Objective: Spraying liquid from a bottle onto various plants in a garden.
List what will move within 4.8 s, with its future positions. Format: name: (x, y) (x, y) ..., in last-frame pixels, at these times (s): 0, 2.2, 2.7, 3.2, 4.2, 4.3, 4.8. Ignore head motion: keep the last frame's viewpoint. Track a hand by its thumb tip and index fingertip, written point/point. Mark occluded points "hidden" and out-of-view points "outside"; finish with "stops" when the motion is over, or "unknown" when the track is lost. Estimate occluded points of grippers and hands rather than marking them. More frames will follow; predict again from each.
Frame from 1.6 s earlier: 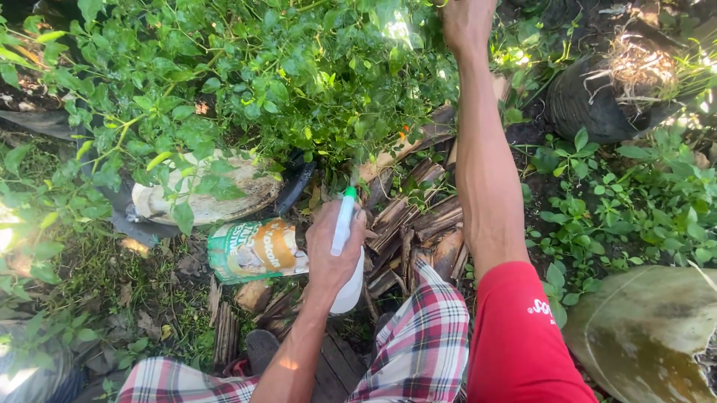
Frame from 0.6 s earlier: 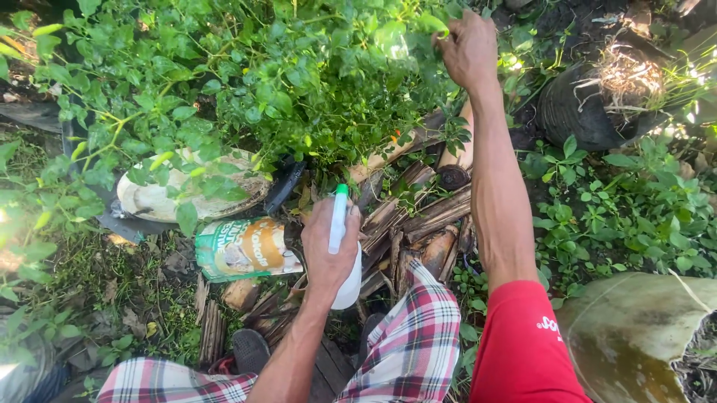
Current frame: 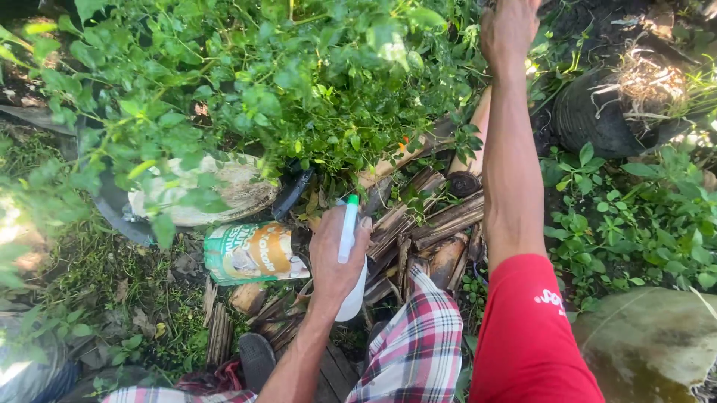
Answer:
white spray bottle with green nozzle: (347, 262) (317, 261) (312, 268) (318, 275) (280, 291) (270, 295) (214, 295)
left hand: (364, 224)/(356, 212) (333, 229)/(323, 215) (328, 234)/(319, 231) (332, 242)/(324, 229) (298, 257)/(288, 236) (290, 261)/(284, 245) (233, 257)/(227, 244)

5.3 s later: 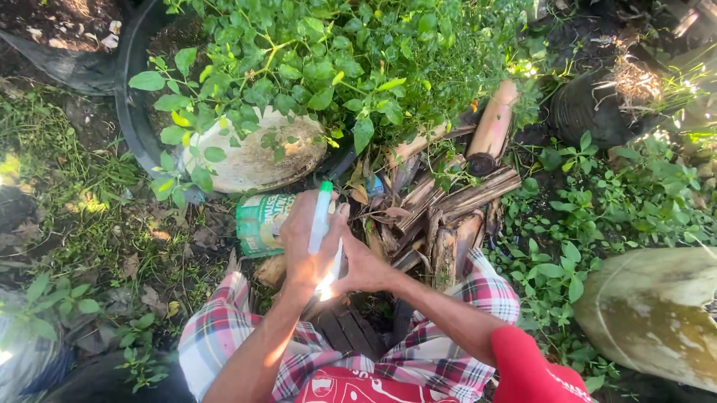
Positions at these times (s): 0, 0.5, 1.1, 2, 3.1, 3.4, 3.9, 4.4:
white spray bottle with green nozzle: (322, 246) (327, 247) (326, 247) (304, 246) (293, 240) (292, 241) (299, 247) (300, 243)
left hand: (345, 210)/(333, 197) (356, 232)/(330, 189) (348, 221)/(328, 200) (316, 214)/(310, 202) (306, 211)/(300, 191) (307, 211)/(298, 191) (319, 213)/(310, 193) (316, 215)/(309, 195)
right hand: (326, 295)/(330, 214) (317, 298)/(312, 227) (326, 302)/(330, 220) (336, 93)/(342, 82) (341, 89)/(341, 82) (349, 122)/(347, 115) (331, 140)/(335, 120) (331, 139)/(336, 132)

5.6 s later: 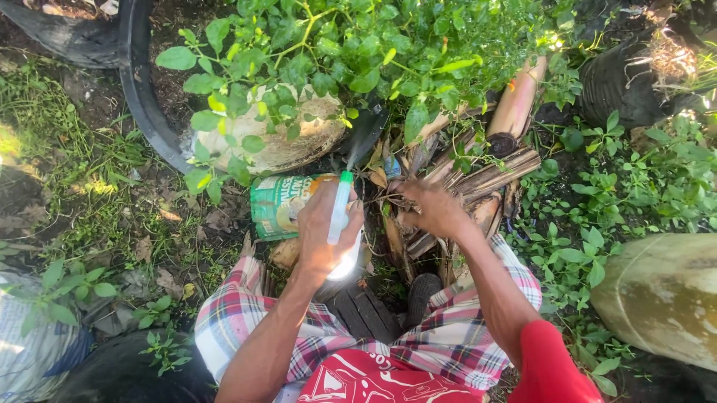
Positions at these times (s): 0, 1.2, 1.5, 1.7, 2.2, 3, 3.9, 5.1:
white spray bottle with green nozzle: (341, 231) (378, 239) (371, 241) (377, 240) (368, 241) (363, 240) (348, 242) (351, 245)
left hand: (358, 206)/(350, 193) (413, 222)/(396, 193) (396, 218)/(386, 209) (411, 223)/(396, 186) (389, 210)/(377, 189) (386, 208)/(363, 178) (363, 209)/(333, 176) (369, 213)/(343, 181)
right hand: (401, 220)/(398, 186) (366, 294)/(363, 214) (359, 294)/(370, 214) (360, 295)/(366, 214) (357, 294)/(366, 215) (360, 288)/(353, 216) (353, 291)/(343, 210) (344, 280)/(339, 212)

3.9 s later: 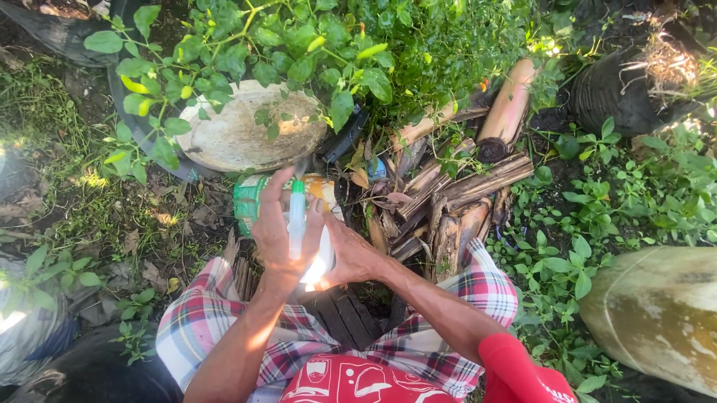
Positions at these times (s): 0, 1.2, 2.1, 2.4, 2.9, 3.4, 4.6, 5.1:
white spray bottle with green nozzle: (307, 238) (308, 242) (316, 237) (317, 238) (315, 236) (316, 234) (313, 233) (314, 225)
left hand: (318, 205)/(285, 170) (324, 209)/(295, 175) (337, 205)/(298, 162) (333, 205)/(306, 166) (327, 200)/(305, 165) (332, 200)/(309, 162) (331, 199)/(318, 187) (326, 200)/(320, 182)
right hand: (314, 289)/(311, 208) (303, 277)/(301, 209) (308, 288)/(298, 223) (308, 291)/(297, 230) (306, 291)/(310, 210) (308, 290)/(306, 212) (314, 286)/(311, 206) (314, 278)/(326, 193)

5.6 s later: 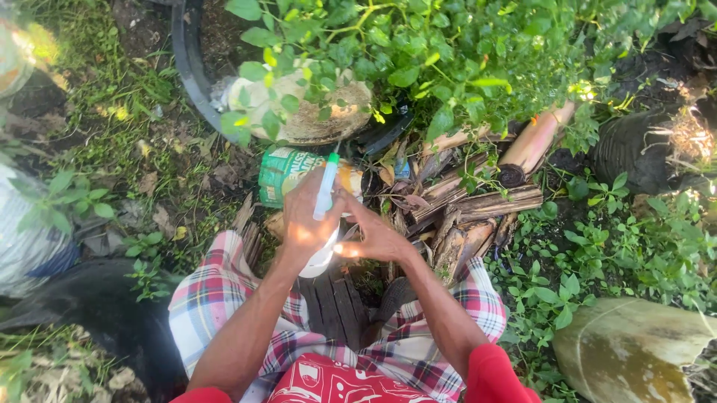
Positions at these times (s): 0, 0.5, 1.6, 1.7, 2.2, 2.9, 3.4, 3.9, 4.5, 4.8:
white spray bottle with green nozzle: (322, 221) (312, 239) (47, 111) outside outside outside outside outside outside outside
left hand: (340, 194)/(335, 182) (331, 210)/(325, 199) (142, 41)/(138, 15) outside outside outside outside outside outside outside
right hand: (333, 255)/(340, 184) (346, 241)/(341, 206) (232, 310)/(260, 248) (220, 307)/(255, 244) (143, 191)/(165, 135) outside outside outside outside outside

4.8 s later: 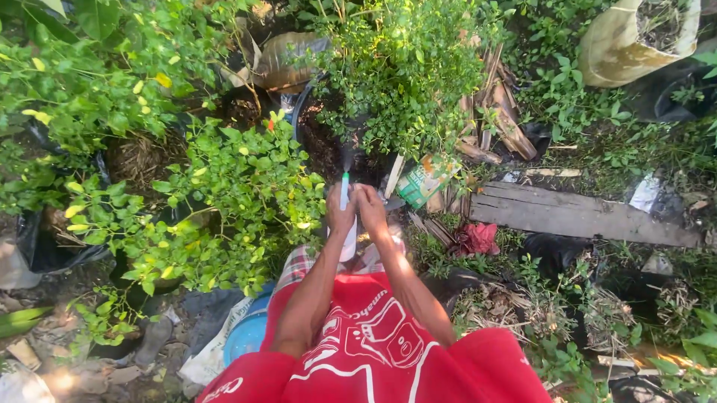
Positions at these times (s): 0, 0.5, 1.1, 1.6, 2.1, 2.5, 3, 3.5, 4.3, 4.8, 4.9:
white spray bottle with green nozzle: (346, 219) (354, 218) (336, 219) (322, 220) (325, 228) (322, 234) (324, 241) (322, 240) (324, 233) (324, 244) (323, 244)
left hand: (356, 192)/(349, 190) (366, 184)/(357, 183) (341, 199)/(337, 188) (333, 204)/(327, 192) (330, 208)/(327, 198) (326, 208)/(328, 204) (330, 219)/(326, 208) (328, 218)/(327, 215) (327, 215)/(326, 207) (332, 219)/(328, 210) (332, 220)/(330, 213)
right hand: (357, 190)/(355, 187) (366, 177)/(360, 175) (338, 186)/(338, 187) (326, 189)/(322, 192) (327, 195)/(319, 197) (323, 197)/(319, 200) (325, 202)/(319, 208) (325, 202)/(317, 208) (319, 215)/(328, 199) (314, 245)/(331, 210) (314, 243)/(332, 212)

